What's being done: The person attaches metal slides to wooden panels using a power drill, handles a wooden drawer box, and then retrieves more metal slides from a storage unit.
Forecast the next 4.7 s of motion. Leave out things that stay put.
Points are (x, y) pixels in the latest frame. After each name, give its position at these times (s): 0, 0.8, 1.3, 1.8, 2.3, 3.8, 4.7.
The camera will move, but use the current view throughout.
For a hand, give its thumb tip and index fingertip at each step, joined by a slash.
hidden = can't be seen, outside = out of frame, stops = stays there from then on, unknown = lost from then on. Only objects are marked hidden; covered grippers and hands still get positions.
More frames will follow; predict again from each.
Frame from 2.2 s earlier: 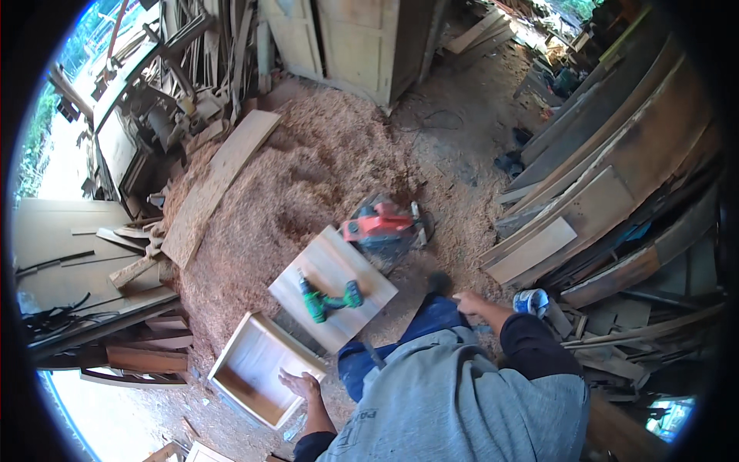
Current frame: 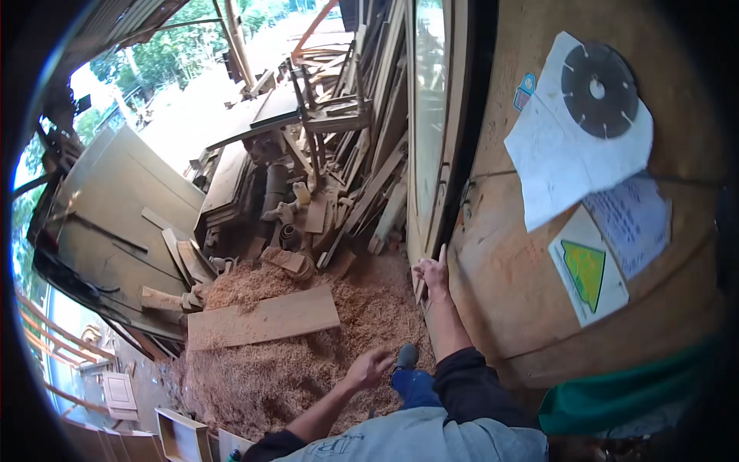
wooden cabinet door: (432, 127) (388, 124) (330, 135) (361, 184) stops
white metal drawer slide: hidden hidden hidden hidden hidden (337, 310) (348, 322)
left hand: (391, 359)/(390, 351) (380, 173)/(371, 147) (311, 132)/(299, 129) (320, 213)/(311, 203) (362, 317)/(364, 310) (342, 303)/(347, 308) (351, 317)/(356, 320)
right hand: (422, 258)/(445, 245) (421, 312)/(444, 299) (403, 287)/(407, 282) (458, 264)/(464, 267) (466, 260)/(470, 263) (459, 255)/(462, 256) (465, 254)/(468, 259)

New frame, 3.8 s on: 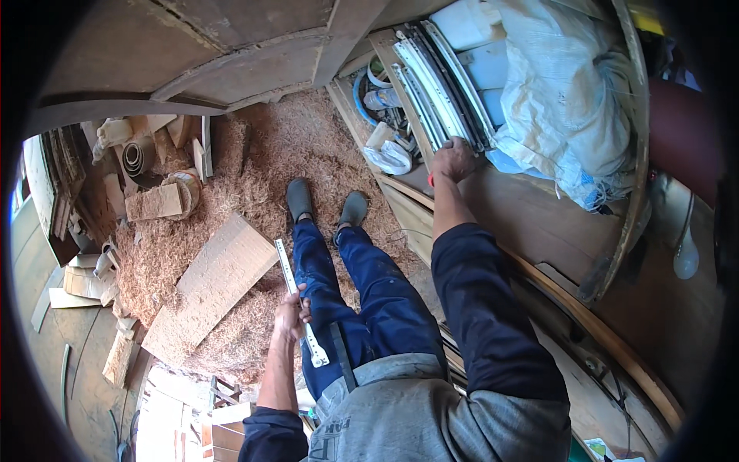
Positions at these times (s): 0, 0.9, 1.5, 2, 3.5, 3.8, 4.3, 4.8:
white metal drawer slide: (299, 304) (319, 303) (314, 303) (319, 298) (298, 265) (258, 261) (249, 266) (236, 259)
white metal drawer slide: hidden (469, 78) (469, 78) (469, 82) (328, 210) (279, 234) (248, 265) (244, 257)
left hand: (296, 289)/(305, 286) (317, 292)/(323, 289) (312, 293)/(318, 290) (319, 289)/(324, 287) (278, 252)/(305, 241) (236, 257)/(260, 236) (215, 255)/(242, 236) (222, 249)/(233, 242)
right hand: (452, 141)/(454, 140) (461, 139)/(463, 144) (458, 112)/(467, 95) (477, 100)/(488, 100) (347, 246)/(328, 235) (302, 270)/(281, 255) (268, 298)/(253, 276) (276, 314)/(263, 278)

